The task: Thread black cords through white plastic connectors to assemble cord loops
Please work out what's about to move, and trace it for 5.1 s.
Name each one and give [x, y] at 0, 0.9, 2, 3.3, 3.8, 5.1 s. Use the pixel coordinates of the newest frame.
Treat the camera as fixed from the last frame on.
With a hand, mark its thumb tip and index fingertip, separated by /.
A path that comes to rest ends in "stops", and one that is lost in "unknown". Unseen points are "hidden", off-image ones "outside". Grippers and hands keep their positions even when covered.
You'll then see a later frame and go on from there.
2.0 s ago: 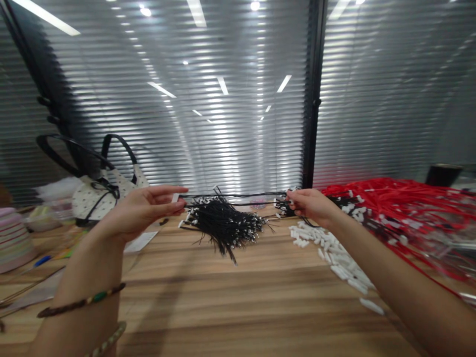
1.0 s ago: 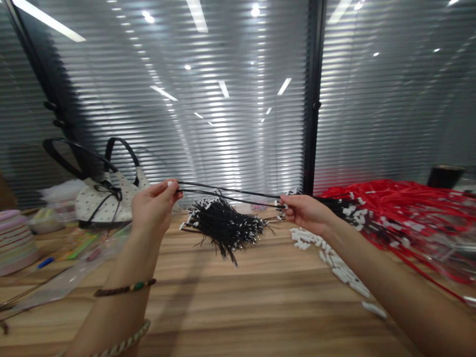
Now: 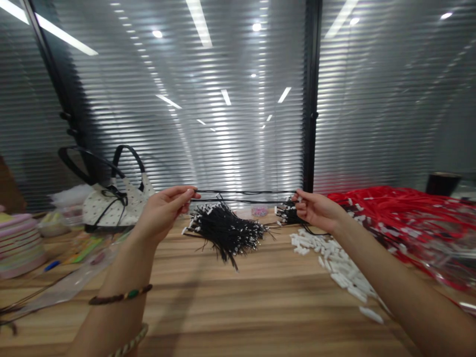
bunch of black cords with white connectors: [246, 196] [247, 200] [240, 211] [260, 247] [267, 239] [273, 249]
left hand: [201, 192]/[197, 191] [210, 206]/[200, 198] [206, 206]/[198, 200] [256, 229]/[258, 231] [263, 220]/[257, 224] [265, 223]/[259, 231]
right hand: [292, 190]/[298, 194] [291, 187]/[296, 198] [284, 197]/[289, 206] [257, 229]/[259, 217] [260, 221]/[262, 212] [259, 227]/[258, 215]

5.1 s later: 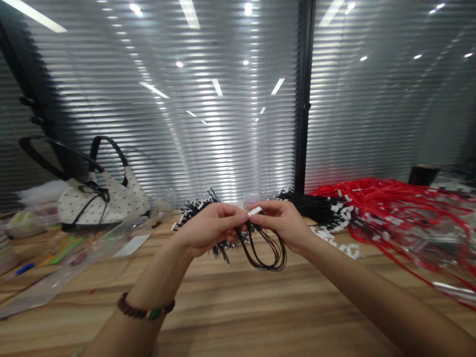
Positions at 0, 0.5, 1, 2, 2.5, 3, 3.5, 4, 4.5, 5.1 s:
bunch of black cords with white connectors: [262, 242] [250, 216] [239, 217] [244, 214] [252, 226] [261, 242] [246, 215] [242, 253] [246, 258] [270, 292]
left hand: [254, 216]/[248, 225] [233, 204]/[230, 207] [222, 196]/[220, 203] [227, 195]/[223, 201] [238, 204]/[233, 213] [255, 216]/[249, 225] [225, 196]/[222, 203] [221, 233]/[217, 233] [218, 241]/[220, 240] [241, 263]/[240, 270]
right hand: [248, 221]/[248, 209] [256, 204]/[251, 204] [257, 218]/[257, 224] [253, 220]/[253, 215] [250, 211]/[246, 206] [246, 216]/[249, 212] [262, 212]/[258, 216] [271, 252]/[268, 259] [281, 263]/[272, 258] [275, 273]/[269, 277]

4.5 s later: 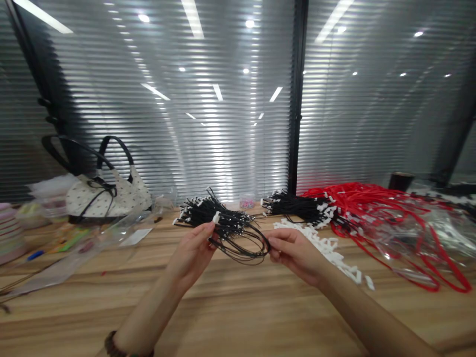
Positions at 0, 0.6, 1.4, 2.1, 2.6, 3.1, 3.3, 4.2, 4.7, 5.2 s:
bunch of black cords with white connectors: [240, 239] [258, 263] [268, 298] [258, 269] [265, 258] [263, 260] [263, 260] [254, 250] [252, 243] [248, 239]
left hand: [219, 225]/[219, 226] [237, 241]/[235, 249] [250, 265]/[246, 274] [248, 247]/[246, 255] [252, 253]/[252, 260] [252, 254]/[254, 263] [253, 255]/[253, 267] [240, 242]/[238, 247] [230, 236]/[229, 236] [223, 231]/[222, 231]
right hand: [268, 240]/[261, 240] [262, 246]/[258, 254] [263, 270]/[262, 271] [262, 259]/[262, 266] [255, 259]/[248, 269] [250, 261]/[246, 271] [250, 261]/[246, 273] [268, 255]/[265, 261] [272, 245]/[269, 240] [267, 244]/[280, 233]

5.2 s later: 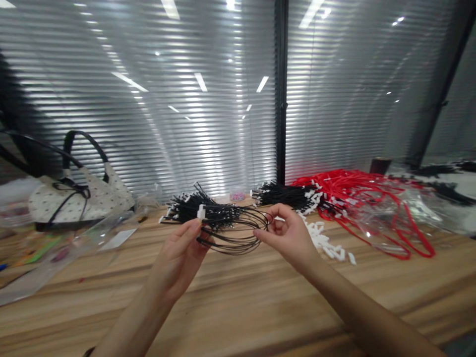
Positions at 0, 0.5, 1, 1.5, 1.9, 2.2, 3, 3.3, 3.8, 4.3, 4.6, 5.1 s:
bunch of black cords with white connectors: [233, 230] [231, 232] [257, 265] [265, 291] [259, 283] [229, 244] [265, 275] [265, 269] [257, 269] [257, 271] [253, 269] [231, 240]
left hand: [205, 223]/[206, 224] [205, 221]/[206, 221] [233, 245]/[234, 252] [240, 264]/[241, 273] [232, 254]/[233, 259] [200, 226]/[202, 224] [229, 253]/[237, 254] [229, 248]/[237, 248] [233, 250]/[236, 254] [239, 254]/[235, 265] [241, 252]/[234, 265] [207, 227]/[210, 225]
right hand: [252, 233]/[266, 221] [256, 233]/[261, 226] [251, 233]/[247, 249] [250, 258]/[251, 267] [254, 273]/[253, 264] [250, 253]/[254, 243] [249, 230]/[254, 234] [249, 235]/[260, 238] [263, 230]/[265, 226] [250, 246]/[254, 255] [256, 248]/[256, 254] [260, 238]/[262, 237]

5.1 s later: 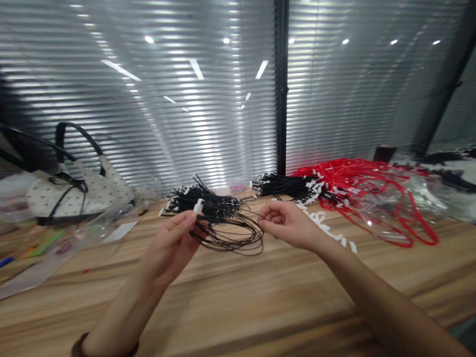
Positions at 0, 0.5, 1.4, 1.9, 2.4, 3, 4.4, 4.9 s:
bunch of black cords with white connectors: [229, 231] [249, 256] [256, 255] [257, 262] [261, 266] [242, 246] [226, 224] [226, 228]
left hand: [204, 219]/[207, 217] [216, 236]/[222, 238] [237, 241]/[238, 247] [234, 245]/[236, 254] [233, 251]/[239, 255] [212, 229]/[216, 229] [199, 212]/[201, 212] [195, 213]/[194, 214]
right hand: [259, 229]/[261, 227] [247, 232]/[256, 234] [248, 235]/[252, 233] [248, 247]/[252, 234] [251, 254]/[251, 237] [253, 244]/[252, 235] [250, 228]/[260, 232] [236, 243]/[246, 238]

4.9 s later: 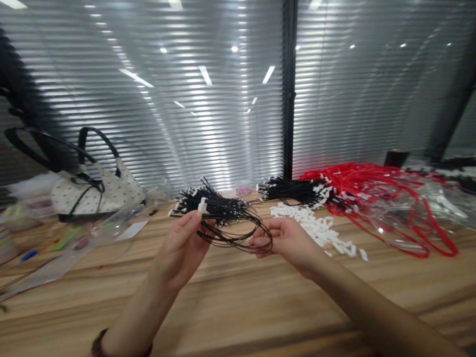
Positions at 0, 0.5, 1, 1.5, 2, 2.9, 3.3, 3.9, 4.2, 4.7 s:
bunch of black cords with white connectors: [235, 230] [239, 237] [234, 231] [238, 236] [248, 246] [235, 228] [239, 240] [254, 257] [256, 260] [258, 261]
left hand: [207, 214]/[205, 215] [205, 220]/[204, 218] [201, 219]/[201, 214] [202, 219]/[204, 215] [213, 230]/[218, 232] [210, 214]/[213, 215] [218, 221]/[218, 226] [237, 237]/[233, 249] [239, 240]/[235, 251] [242, 242]/[240, 256]
right hand: [245, 245]/[255, 240] [252, 230]/[265, 225] [257, 226]/[268, 223] [259, 226]/[269, 225] [265, 222]/[270, 224] [266, 230]/[272, 231] [264, 231]/[271, 226] [255, 235]/[250, 238] stops

